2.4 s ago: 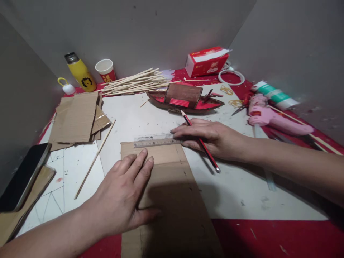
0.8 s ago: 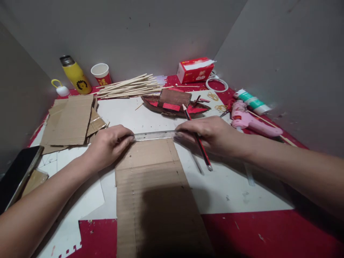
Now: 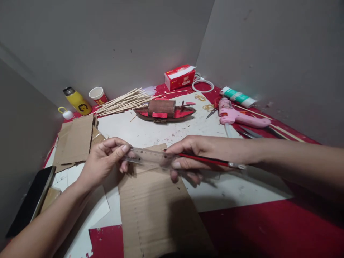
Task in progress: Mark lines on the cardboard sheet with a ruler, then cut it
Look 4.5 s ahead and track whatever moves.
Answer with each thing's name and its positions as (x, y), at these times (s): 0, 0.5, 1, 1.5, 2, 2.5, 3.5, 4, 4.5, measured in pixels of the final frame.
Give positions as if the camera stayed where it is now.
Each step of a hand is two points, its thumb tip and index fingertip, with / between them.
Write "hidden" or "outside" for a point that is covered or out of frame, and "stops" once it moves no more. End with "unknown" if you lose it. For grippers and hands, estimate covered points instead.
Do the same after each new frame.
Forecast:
clear plastic ruler: (150, 158) (149, 162) (132, 136) (156, 180) (160, 175) (150, 163) (149, 157) stops
red and black pencil: (204, 159) (207, 163) (174, 160) (202, 171) (204, 178) (193, 162) (192, 160) (191, 158) (191, 157)
left hand: (132, 147)/(131, 151) (128, 151)/(121, 160) (138, 129)/(143, 138) (155, 178)/(142, 198) (145, 173)/(141, 177) (160, 213)/(146, 170) (159, 204)/(144, 164) (158, 203)/(144, 163) (157, 201)/(144, 163)
right hand: (169, 168)/(164, 171) (172, 175)/(182, 185) (147, 162)/(138, 143) (176, 174)/(163, 158) (178, 177)/(168, 166) (174, 160)/(169, 153) (175, 155)/(168, 150) (174, 153)/(169, 149) (177, 152)/(167, 148)

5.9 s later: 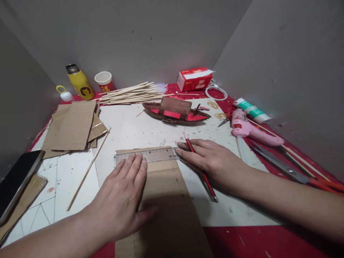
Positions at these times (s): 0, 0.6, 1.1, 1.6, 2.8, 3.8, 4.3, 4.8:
clear plastic ruler: (154, 156) (154, 156) (153, 157) (152, 159) (153, 157) (153, 156) (154, 162) (156, 167)
red and black pencil: (200, 167) (207, 166) (164, 127) (150, 129) (159, 123) (191, 122) (232, 119) (230, 138)
left hand: (156, 207)/(147, 163) (156, 209)/(148, 163) (157, 210)/(148, 164) (159, 210)/(148, 164) (156, 208)/(148, 163) (156, 207)/(148, 162) (152, 206)/(149, 168) (154, 209)/(150, 172)
right hand: (188, 157)/(176, 151) (187, 156)/(176, 146) (138, 143)/(140, 145) (133, 142)/(138, 145) (147, 142)/(152, 146) (172, 140)/(179, 147) (186, 127)/(186, 134) (187, 132)/(174, 140)

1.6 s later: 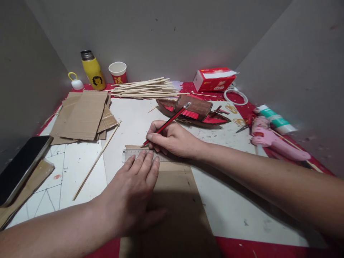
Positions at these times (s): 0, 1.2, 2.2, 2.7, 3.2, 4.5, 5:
clear plastic ruler: (162, 157) (163, 155) (164, 154) (165, 160) (167, 166) (165, 153) (165, 154)
red and black pencil: (166, 125) (177, 119) (215, 122) (272, 123) (265, 144) (210, 120) (203, 121)
left hand: (166, 210)/(157, 162) (163, 208)/(158, 161) (164, 207)/(158, 160) (159, 206)/(159, 167) (162, 209)/(160, 170) (160, 201)/(160, 159) (160, 200)/(160, 159)
right hand: (146, 137)/(151, 141) (161, 139)/(167, 143) (189, 140)/(196, 148) (210, 127)/(207, 135) (212, 132)/(191, 140) (177, 126)/(176, 129) (170, 129)/(172, 131)

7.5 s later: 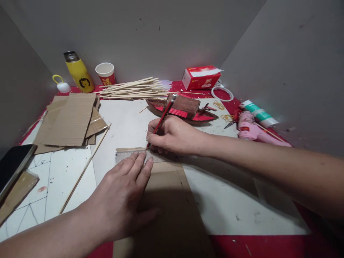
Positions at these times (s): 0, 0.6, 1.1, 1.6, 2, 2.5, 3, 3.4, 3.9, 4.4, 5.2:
pencil-marked cardboard sheet: (158, 205) (158, 205) (158, 205) (158, 205) (158, 205) (158, 206) (125, 182) (140, 192) (159, 172) (169, 185) (170, 182)
clear plastic ruler: (156, 157) (156, 156) (157, 155) (162, 172) (158, 177) (163, 175) (210, 145) (235, 201) stops
red and black pencil: (162, 120) (189, 121) (205, 124) (252, 142) (215, 171) (238, 192) outside (279, 189) outside hidden outside
left hand: (154, 206)/(151, 162) (155, 206)/(151, 161) (156, 208)/(151, 162) (156, 211)/(156, 182) (127, 157)/(123, 145) (137, 163)/(134, 161) (94, 129)/(95, 125) (104, 140)/(108, 124) (158, 202)/(157, 167) (167, 245)/(171, 192) (154, 209)/(160, 190)
right hand: (151, 139)/(154, 144) (169, 141)/(176, 145) (178, 140)/(184, 147) (199, 134)/(189, 135) (195, 161)/(185, 146) (205, 177)/(195, 160) (262, 158)/(248, 147) (227, 157)/(210, 145) (250, 174)/(213, 161) (279, 179)/(233, 177) (270, 166)/(222, 162)

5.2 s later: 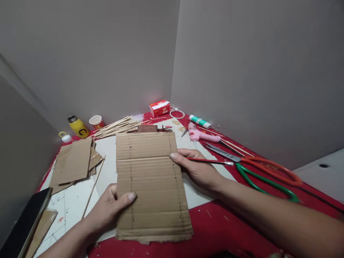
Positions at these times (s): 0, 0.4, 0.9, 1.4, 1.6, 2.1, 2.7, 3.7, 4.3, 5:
pencil-marked cardboard sheet: (150, 183) (158, 141) (158, 148) (119, 174) (121, 180) (139, 187) (144, 185) (149, 193) stops
clear plastic ruler: (165, 175) (165, 175) (165, 175) (165, 175) (165, 172) (173, 179) (176, 179) (147, 205) (149, 188) (149, 188)
red and black pencil: (207, 161) (233, 152) (247, 162) (181, 170) (176, 175) (185, 181) (189, 172) (209, 185) (210, 190) (206, 197)
left hand: (135, 195)/(142, 188) (138, 189)/(139, 190) (164, 208)/(161, 224) (146, 209)/(142, 215) (144, 213)/(144, 213) (158, 216)/(167, 215) (157, 238)/(158, 232) (144, 183)/(139, 172) (145, 180)/(139, 163) (155, 197)/(148, 172)
right hand: (169, 155)/(164, 160) (197, 130)/(185, 134) (205, 138)/(190, 144) (166, 170)/(161, 164) (172, 174)/(166, 168) (185, 175)/(178, 174) (184, 178)/(184, 176) (170, 168)/(176, 179) (170, 175)/(178, 187) (170, 183)/(175, 192)

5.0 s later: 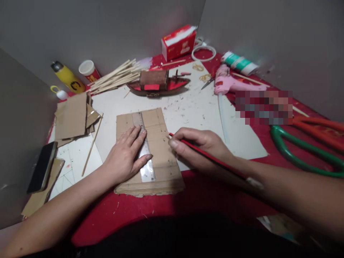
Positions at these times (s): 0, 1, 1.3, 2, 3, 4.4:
red and black pencil: (214, 160) (158, 160) (161, 160) (221, 158) (227, 141) (212, 193)
right hand: (170, 143)/(174, 152) (168, 188)/(156, 175) (167, 188)/(156, 171) (174, 149)/(169, 148) (173, 157)/(180, 165) (165, 184)/(164, 188)

